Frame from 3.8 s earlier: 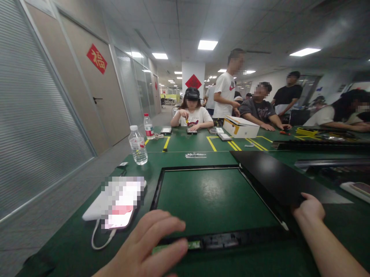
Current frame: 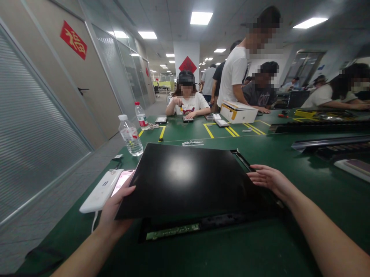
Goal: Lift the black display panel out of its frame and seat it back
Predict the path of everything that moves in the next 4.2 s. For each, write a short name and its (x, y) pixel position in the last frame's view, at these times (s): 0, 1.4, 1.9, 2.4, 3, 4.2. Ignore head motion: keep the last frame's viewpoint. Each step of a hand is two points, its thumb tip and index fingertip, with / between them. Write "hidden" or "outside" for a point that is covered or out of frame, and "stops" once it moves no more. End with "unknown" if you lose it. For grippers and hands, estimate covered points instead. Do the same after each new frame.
black display panel: (188, 179) (203, 184) stops
left hand: (141, 187)/(143, 169) (160, 191)/(157, 177) stops
right hand: (255, 172)/(251, 167) (260, 171)/(258, 170) (258, 171)/(257, 171) (258, 173)/(257, 172) stops

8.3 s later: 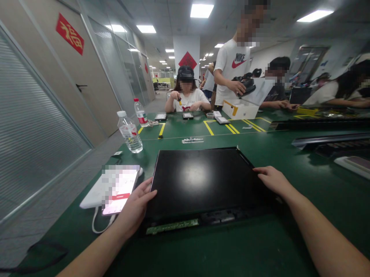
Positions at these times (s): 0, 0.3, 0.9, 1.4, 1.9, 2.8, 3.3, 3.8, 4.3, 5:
left hand: (162, 190)/(159, 176) (162, 190)/(159, 175) (159, 187)/(158, 173) (159, 195)/(159, 182) (161, 198)/(161, 185) (161, 220)/(171, 201) (156, 219)/(173, 210) (156, 218)/(173, 213) (153, 197)/(156, 186) (150, 197)/(158, 187)

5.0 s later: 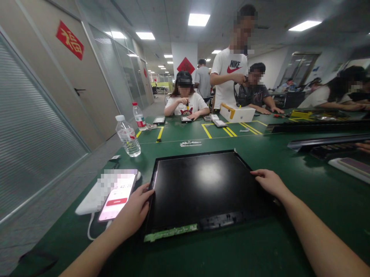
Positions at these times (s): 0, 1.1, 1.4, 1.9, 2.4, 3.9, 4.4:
black display panel: (203, 185) (202, 183) (202, 182) (202, 183) (202, 183) (200, 182) (199, 178)
left hand: (148, 201)/(156, 191) (147, 193)/(152, 183) (147, 190)/(148, 182) (155, 193)/(144, 179) (161, 196)/(154, 182) (155, 193)/(150, 175) (152, 191)/(145, 172)
right hand: (257, 178)/(249, 175) (257, 178)/(250, 175) (258, 178)/(249, 175) (258, 178)/(250, 175) (257, 178)/(250, 175) (255, 176)/(250, 172) (255, 169)/(253, 168)

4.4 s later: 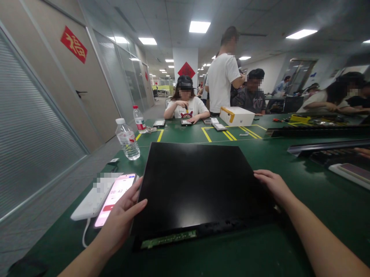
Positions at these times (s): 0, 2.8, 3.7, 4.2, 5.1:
black display panel: (198, 182) (279, 162) (274, 161) (272, 160) (270, 159)
left hand: (150, 196)/(144, 177) (164, 222)/(171, 206) (165, 222)/(172, 205) stops
right hand: (255, 174)/(253, 173) (301, 176)/(308, 178) (292, 178)/(299, 177) unknown

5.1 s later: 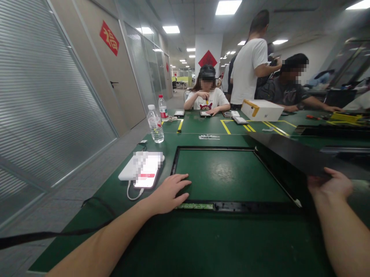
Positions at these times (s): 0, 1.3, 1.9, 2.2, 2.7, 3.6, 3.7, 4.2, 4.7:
black display panel: (296, 155) (224, 163) (212, 162) (212, 163) (216, 168) (218, 170) stops
left hand: (187, 195)/(192, 183) (166, 166)/(171, 154) (161, 174)/(164, 158) (168, 169)/(165, 161) (176, 173)/(169, 165) (180, 176)/(174, 168) stops

